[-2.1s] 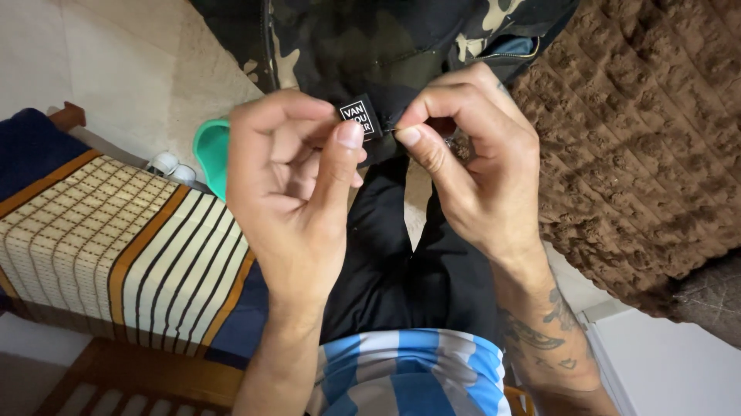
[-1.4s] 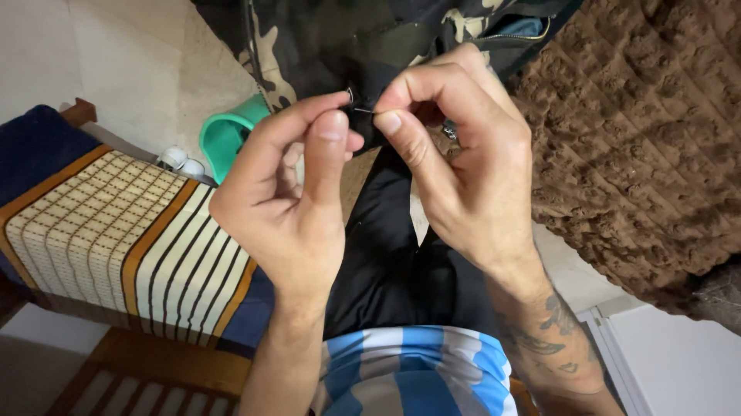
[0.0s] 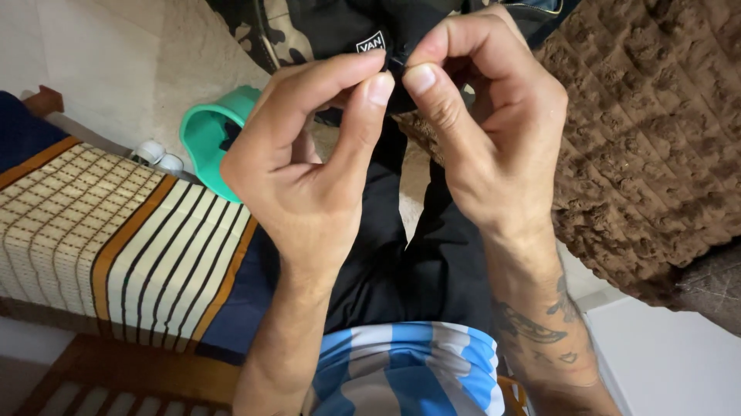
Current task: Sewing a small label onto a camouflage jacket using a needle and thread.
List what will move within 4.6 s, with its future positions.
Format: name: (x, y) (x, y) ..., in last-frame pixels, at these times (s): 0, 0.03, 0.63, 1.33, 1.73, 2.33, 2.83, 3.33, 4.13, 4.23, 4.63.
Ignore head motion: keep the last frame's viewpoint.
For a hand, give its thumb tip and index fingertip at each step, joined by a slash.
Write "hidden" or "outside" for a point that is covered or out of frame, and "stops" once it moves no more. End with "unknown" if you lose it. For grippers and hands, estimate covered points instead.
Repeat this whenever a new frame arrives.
small black label with white lettering: (373, 50) (373, 50) (370, 61) (380, 70) (379, 71) (381, 82) (391, 82) (397, 78) (402, 82) (402, 82) (409, 88)
sewing needle with black thread: (399, 64) (400, 64) (402, 76) (408, 87) (415, 90) (412, 94) (417, 100) (428, 102) (432, 103) (433, 104) (439, 110)
camouflage jacket: (376, 23) (377, 23) (397, 19) (390, 26) (405, 23) (408, 23) (402, 33) (403, 40) (394, 46) (395, 46) (398, 53)
left hand: (387, 91)/(371, 62) (387, 92)/(372, 63) (388, 97)/(361, 41) (400, 111)/(395, 64) (396, 104)/(392, 60) (386, 112)/(384, 82) (400, 115)/(399, 82) (412, 107)/(405, 73) (413, 111)/(406, 78) (414, 111)/(407, 79) (422, 118)/(417, 84)
right hand: (407, 75)/(416, 67) (407, 75)/(417, 67) (408, 87)/(418, 78) (411, 89)/(422, 78) (414, 99)/(433, 83) (418, 96)/(425, 85) (419, 99)/(426, 88) (424, 100)/(433, 92) (424, 98)/(433, 92) (427, 99)/(436, 94) (432, 100)/(443, 95)

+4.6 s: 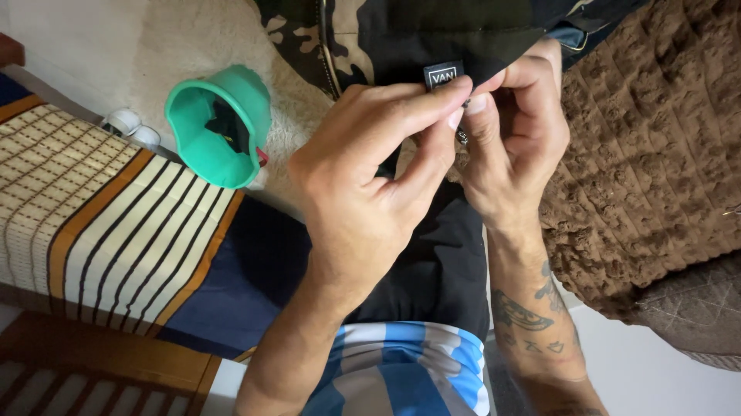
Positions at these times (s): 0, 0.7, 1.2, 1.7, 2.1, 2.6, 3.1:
small black label with white lettering: (445, 83) (449, 84) (442, 86) (449, 88) (446, 89) (449, 91) (455, 102)
sewing needle with black thread: (467, 102) (467, 104) (464, 102) (470, 101) (468, 108) (466, 115) (464, 122)
left hand: (454, 118)/(461, 84) (458, 119)/(462, 84) (454, 121)/(458, 79) (457, 126)/(460, 83) (455, 122)/(460, 86) (453, 126)/(457, 91) (449, 135)/(452, 87)
right hand: (460, 89)/(472, 81) (466, 92)/(475, 85) (464, 98)/(479, 89) (472, 101)/(525, 109) (474, 100)/(522, 100) (473, 108)/(517, 121) (470, 118)/(481, 108)

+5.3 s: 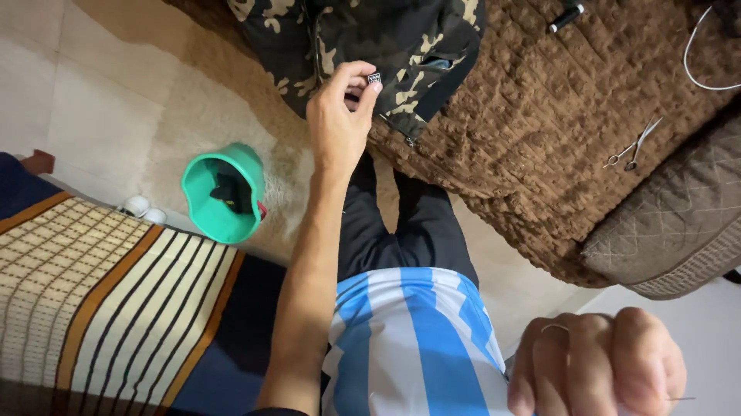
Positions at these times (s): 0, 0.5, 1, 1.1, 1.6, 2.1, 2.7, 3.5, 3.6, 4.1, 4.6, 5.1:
small black label with white lettering: (374, 80) (379, 77) (401, 72) (402, 78) (420, 73) (374, 75) (386, 73) (384, 47) (384, 47) (383, 51) (384, 50) (386, 57)
sewing needle with black thread: (681, 399) hidden hidden hidden hidden hidden (594, 101) (418, 72) (415, 66) (408, 66) (405, 60) (399, 62)
camouflage jacket: (365, 49) (366, 46) (380, 56) (374, 56) (354, 52) (327, 10) (331, 5) outside outside outside (333, 0) (338, 1)
left hand: (377, 88)/(372, 71) (381, 82)/(363, 60) (391, 80)/(373, 56) (400, 83)/(384, 67) (421, 79)/(408, 62) (376, 82)/(359, 78) (386, 76)/(360, 60) (382, 51)/(360, 38) (382, 52)/(357, 37) (383, 56)/(358, 40) (386, 57)/(364, 46) (383, 63)/(351, 37)
right hand: (594, 329)/(580, 363) (677, 369)/(666, 408) outside/(735, 398) outside/(719, 415) (655, 359)/(646, 351) (667, 301)/(662, 288) (590, 130)/(601, 81) (434, 76)/(444, 66) (429, 72)/(438, 65) (422, 73)/(434, 67) (414, 71)/(425, 61) (409, 78)/(419, 66)

